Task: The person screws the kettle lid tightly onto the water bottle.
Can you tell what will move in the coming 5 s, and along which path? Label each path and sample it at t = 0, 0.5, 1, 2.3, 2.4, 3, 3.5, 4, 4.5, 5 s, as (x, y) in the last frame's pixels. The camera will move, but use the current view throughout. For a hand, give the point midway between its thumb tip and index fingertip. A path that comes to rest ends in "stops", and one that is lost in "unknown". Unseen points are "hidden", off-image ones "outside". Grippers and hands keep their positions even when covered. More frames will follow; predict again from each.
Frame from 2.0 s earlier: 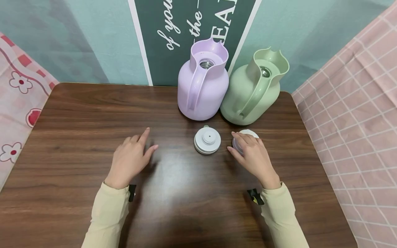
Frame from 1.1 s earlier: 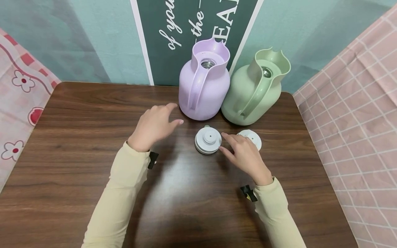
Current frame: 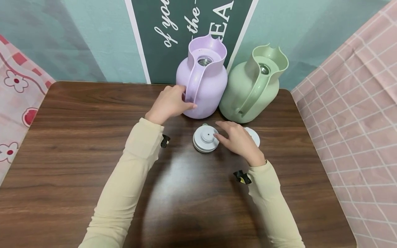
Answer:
purple thermos jug: (202, 80) (202, 80) (202, 80) (201, 81) (201, 81) (197, 85) (191, 87) (183, 91) (173, 95) (163, 99)
left hand: (194, 103) (194, 103) (194, 103) (191, 104) (191, 104) (187, 110) (181, 114) (171, 119) (160, 126) (153, 134)
right hand: (219, 129) (216, 121) (217, 114) (216, 108) (215, 108) (213, 110) (210, 113) (203, 117) (196, 122) (188, 126)

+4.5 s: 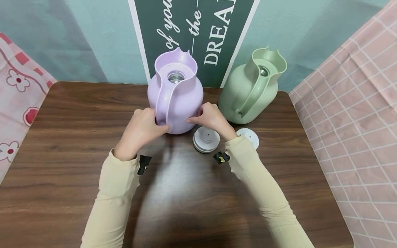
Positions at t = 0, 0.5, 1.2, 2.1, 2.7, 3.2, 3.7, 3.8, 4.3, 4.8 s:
purple thermos jug: (175, 96) (166, 99) (157, 104) (152, 112) stops
left hand: (163, 126) (156, 134) (150, 140) (146, 153) (145, 155) (145, 155) (148, 154) (148, 155) (148, 156) (150, 158)
right hand: (197, 122) (189, 126) (182, 129) (180, 137) (179, 139) (185, 135) (197, 129) (199, 129) (203, 130) (203, 133)

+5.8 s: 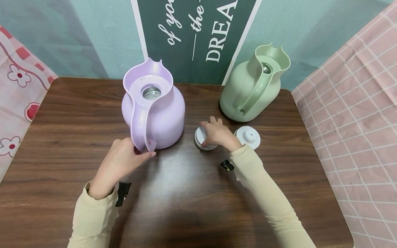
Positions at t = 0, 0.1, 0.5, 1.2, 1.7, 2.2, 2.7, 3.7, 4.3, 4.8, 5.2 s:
right hand: (204, 135) (204, 135) (204, 134) (206, 134) (206, 134) (206, 134) (207, 134) (237, 131) (246, 135) stops

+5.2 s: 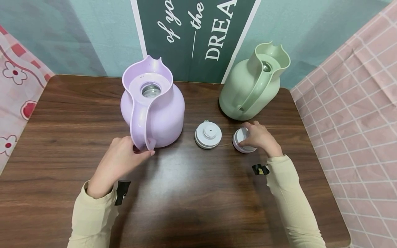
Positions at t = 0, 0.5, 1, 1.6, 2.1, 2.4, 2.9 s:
purple and white thermos lid: (246, 140) (242, 141) (236, 140) (227, 128) (221, 113) (218, 102) (206, 80)
right hand: (246, 135) (243, 137) (238, 136) (230, 124) (224, 108) (220, 96) (209, 73)

